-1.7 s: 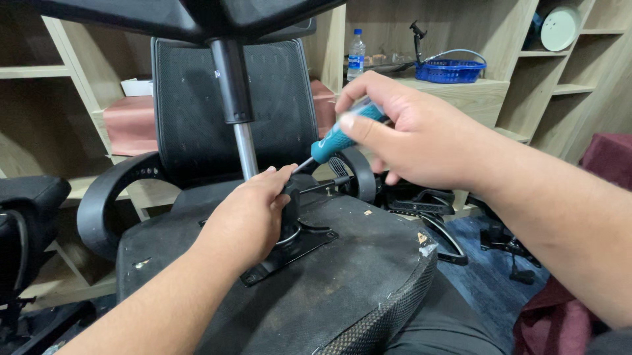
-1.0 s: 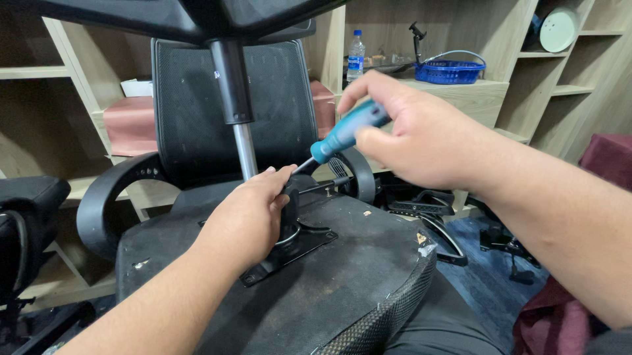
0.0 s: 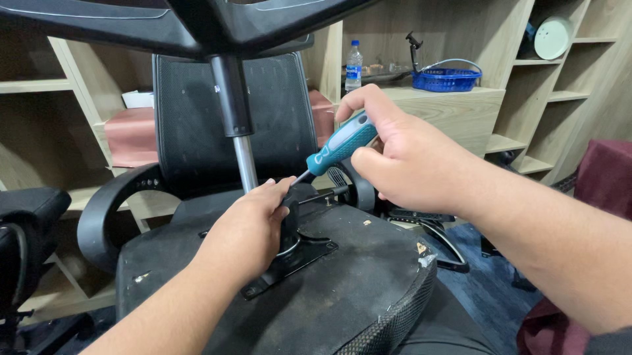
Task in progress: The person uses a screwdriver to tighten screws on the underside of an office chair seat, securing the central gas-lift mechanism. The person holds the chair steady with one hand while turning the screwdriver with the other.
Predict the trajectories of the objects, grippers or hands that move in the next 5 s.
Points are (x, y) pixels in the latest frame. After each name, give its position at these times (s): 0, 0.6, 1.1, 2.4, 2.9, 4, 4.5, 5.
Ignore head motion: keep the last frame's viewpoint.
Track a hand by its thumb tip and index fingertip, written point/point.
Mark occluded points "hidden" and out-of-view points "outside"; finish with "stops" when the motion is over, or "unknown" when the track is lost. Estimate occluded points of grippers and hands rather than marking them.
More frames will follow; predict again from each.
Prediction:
right hand: (356, 152)/(340, 122) (347, 146)/(339, 127) (350, 161)/(340, 140) (353, 157)/(341, 134) (348, 139)/(336, 132) (355, 141)/(346, 147) (353, 152)/(332, 139) (353, 152)/(328, 120)

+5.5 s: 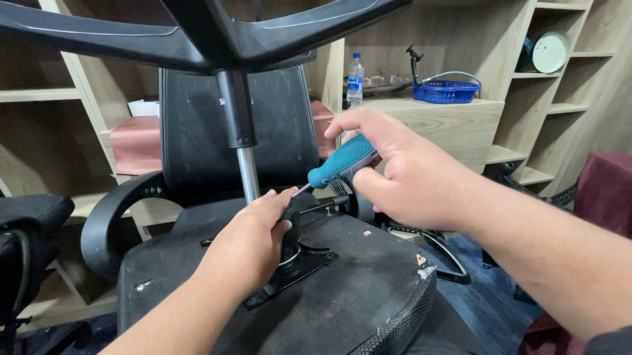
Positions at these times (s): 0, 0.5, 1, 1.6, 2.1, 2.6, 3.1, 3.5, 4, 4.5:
right hand: (348, 162)/(321, 127) (354, 170)/(325, 140) (354, 164)/(333, 138) (359, 169)/(331, 138) (359, 166)/(338, 133) (360, 165)/(339, 139) (357, 165)/(337, 148) (337, 141)/(328, 150) (341, 152)/(334, 162) (344, 168)/(331, 145)

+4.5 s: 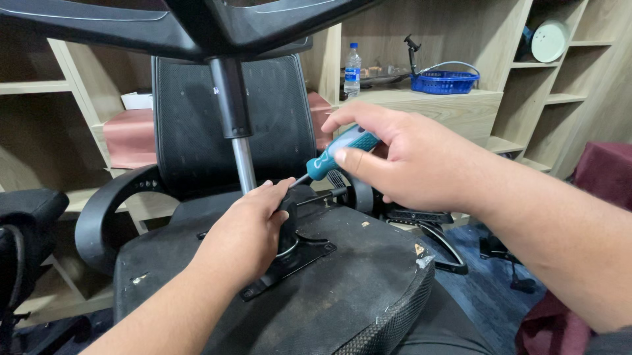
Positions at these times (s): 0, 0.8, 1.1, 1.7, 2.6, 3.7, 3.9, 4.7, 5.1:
right hand: (342, 157)/(329, 133) (355, 153)/(335, 135) (337, 125)/(324, 138) (342, 137)/(336, 116) (364, 164)/(339, 128) (350, 132)/(339, 136) (353, 147)/(330, 121) (358, 138)/(346, 134) (355, 140)/(344, 139)

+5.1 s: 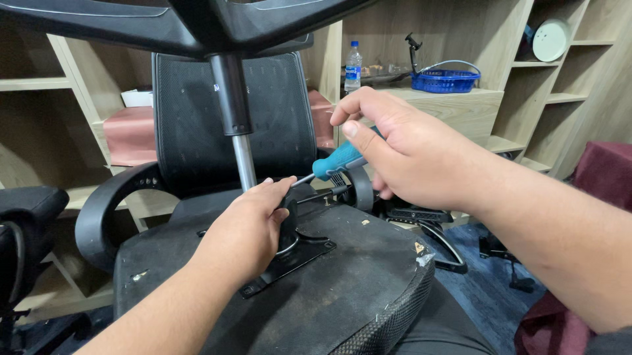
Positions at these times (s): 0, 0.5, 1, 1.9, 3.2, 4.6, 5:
right hand: (357, 136)/(346, 135) (359, 145)/(334, 130) (345, 144)/(325, 125) (353, 154)/(327, 132) (362, 139)/(350, 143) (363, 140)/(345, 134) (362, 140)/(347, 136)

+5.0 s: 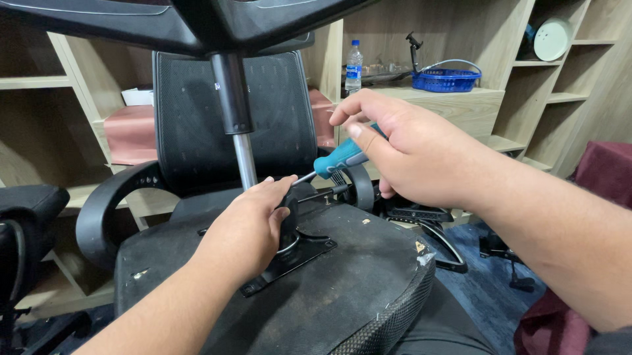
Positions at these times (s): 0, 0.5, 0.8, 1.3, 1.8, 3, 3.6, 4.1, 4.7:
right hand: (362, 139)/(346, 135) (356, 150)/(328, 118) (359, 148)/(346, 145) (352, 157)/(325, 135) (361, 165)/(327, 150) (354, 147)/(336, 135) (351, 159)/(331, 127) (345, 135)/(320, 119) (353, 138)/(340, 122)

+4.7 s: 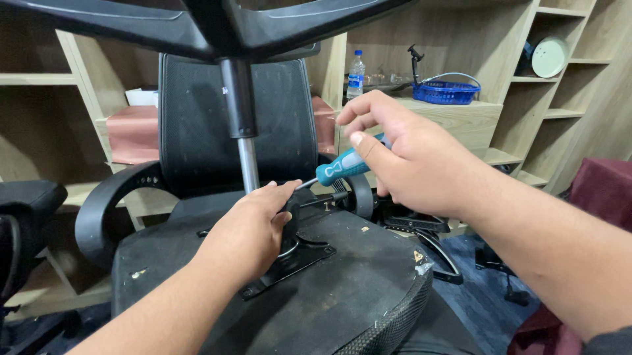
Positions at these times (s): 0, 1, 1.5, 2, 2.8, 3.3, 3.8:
teal-handled screwdriver: (341, 167) (340, 156) (352, 156) (335, 157) (342, 156) (340, 156) (334, 153)
left hand: (286, 213)/(302, 181) (304, 238)/(290, 173) (301, 239)/(289, 178) (302, 242)/(284, 179) (293, 248)/(284, 182) (297, 260)/(282, 189) (294, 242)/(287, 178)
right hand: (361, 146)/(348, 129) (364, 126)/(357, 134) (381, 132)/(376, 124) (354, 158)/(340, 118) (361, 130)/(367, 115) (363, 130)/(363, 131) (345, 136)/(357, 114)

